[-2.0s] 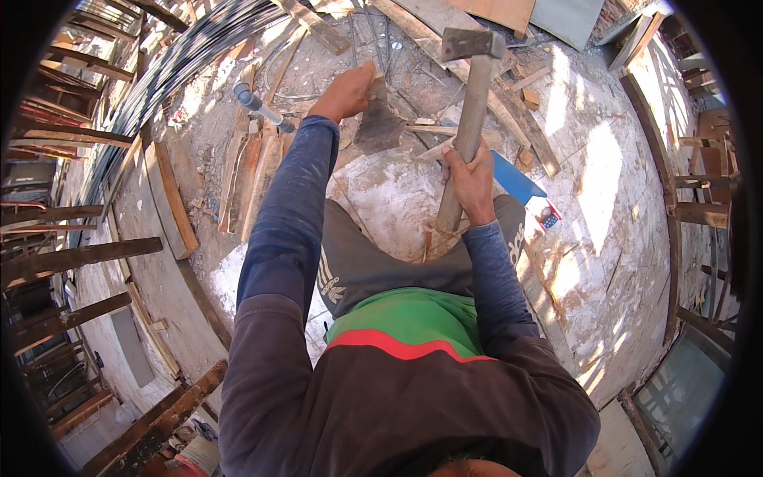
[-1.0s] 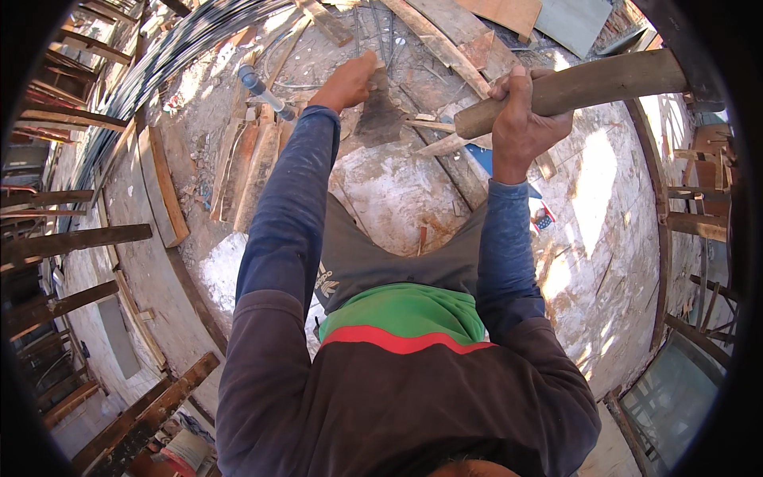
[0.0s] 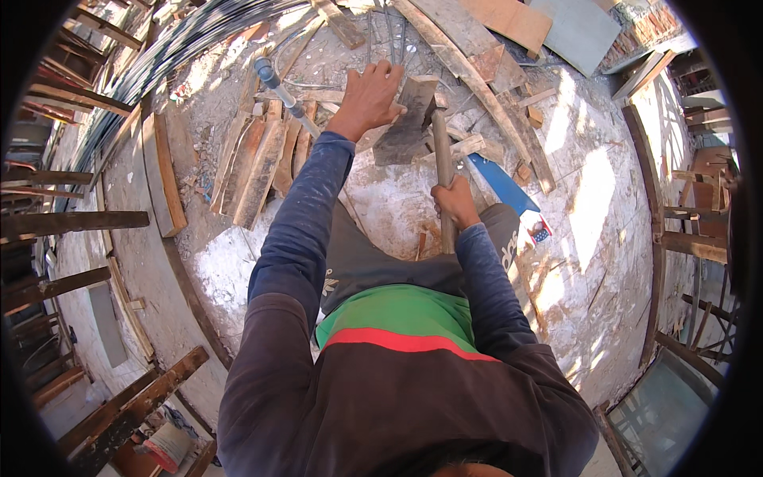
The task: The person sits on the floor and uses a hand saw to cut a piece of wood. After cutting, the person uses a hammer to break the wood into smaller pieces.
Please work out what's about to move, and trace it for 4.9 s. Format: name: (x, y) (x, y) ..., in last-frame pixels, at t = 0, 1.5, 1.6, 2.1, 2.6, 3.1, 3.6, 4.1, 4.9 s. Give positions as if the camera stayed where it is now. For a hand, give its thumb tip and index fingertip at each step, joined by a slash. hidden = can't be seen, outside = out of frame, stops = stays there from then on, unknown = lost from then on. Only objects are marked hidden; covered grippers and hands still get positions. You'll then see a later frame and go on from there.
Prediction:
hatchet with wooden handle: (442, 155) (426, 155) (428, 150) (423, 180) (422, 161) (431, 182) (426, 159) (426, 174) (440, 202)
dark weathered short plank: (405, 123) (393, 136) (396, 132) (391, 152) (378, 120) (396, 142) (391, 129) (399, 146) (393, 151)
left hand: (399, 92)/(398, 59) (335, 182)/(318, 163) (381, 144)/(353, 112) (399, 117)/(396, 105) (336, 111)/(301, 80) (284, 216)/(271, 200) (301, 197)/(291, 178) (313, 185)/(287, 158) (314, 174)/(349, 179)
right hand: (434, 182)/(437, 179) (424, 194)/(430, 191) (430, 188)/(436, 184) (414, 217)/(418, 210) (419, 204)/(426, 190) (425, 218)/(427, 216) (423, 187)/(429, 182) (423, 209)/(428, 202) (431, 246)/(434, 242)

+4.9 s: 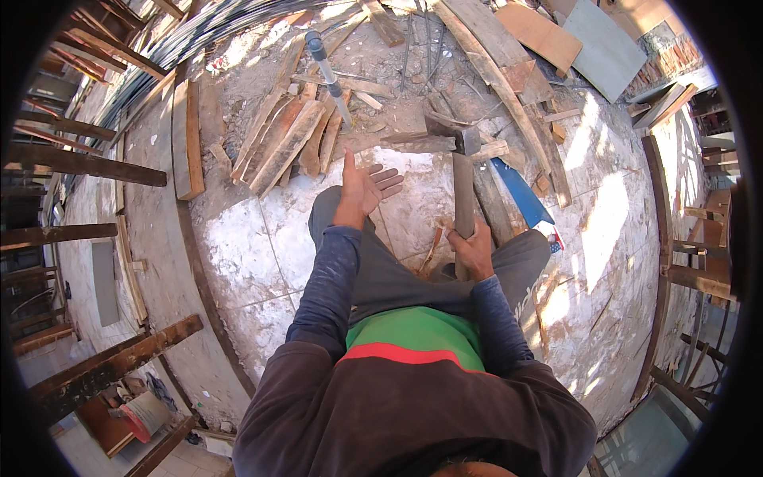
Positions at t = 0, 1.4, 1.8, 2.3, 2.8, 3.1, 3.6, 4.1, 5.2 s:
hatchet with wooden handle: (464, 191) (473, 210) (478, 212) (487, 218) (488, 221) (497, 207) (491, 195) (470, 184) (555, 266)
dark weathered short plank: (423, 138) (329, 155) (348, 168) (278, 176) (373, 157) outside hidden hidden hidden
small brown wood offcut: (221, 156) (221, 156) (221, 156) (221, 156) (221, 156) (221, 156) (229, 161) (219, 175) (358, 87)
left hand: (345, 148)/(376, 161) (277, 172)/(280, 159) (284, 188)/(295, 172) (267, 221)/(270, 213) (344, 179)/(350, 173) (440, 52)/(454, 60) (230, 176)/(226, 178) (218, 188)/(220, 195) (445, 142)/(438, 131)
right hand: (450, 233)/(453, 229) (458, 247)/(461, 244) (461, 246)/(467, 245) (471, 253)/(478, 254) (467, 259)/(473, 261) (472, 244)/(481, 244) (478, 222)/(486, 222) (458, 220)/(465, 219) (522, 281)/(526, 284)

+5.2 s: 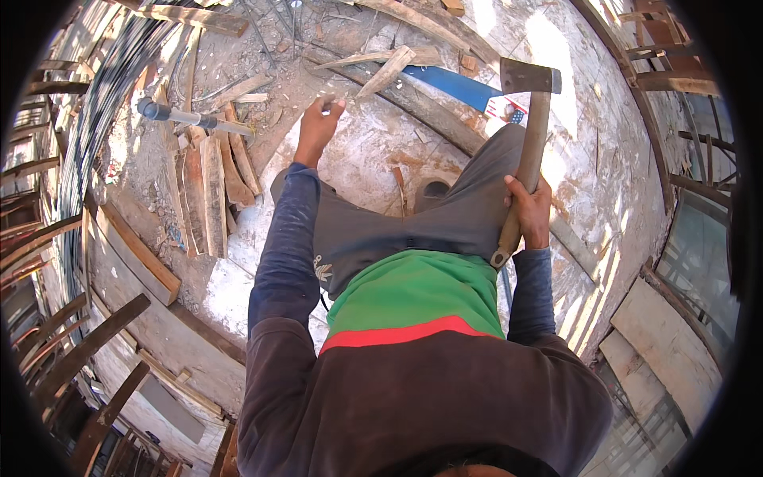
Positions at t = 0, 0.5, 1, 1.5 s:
hatchet with wooden handle: (533, 145) (575, 200) (549, 189) (535, 174)
pale wood scrap with thin strip: (386, 72) (386, 72) (411, 69) outside
left hand: (347, 87)/(335, 79) (396, 89)/(370, 52) (388, 93)/(381, 78) outside
right hand: (508, 178)/(513, 178) (550, 221)/(551, 224) (533, 213)/(535, 216) (520, 194)/(523, 197)

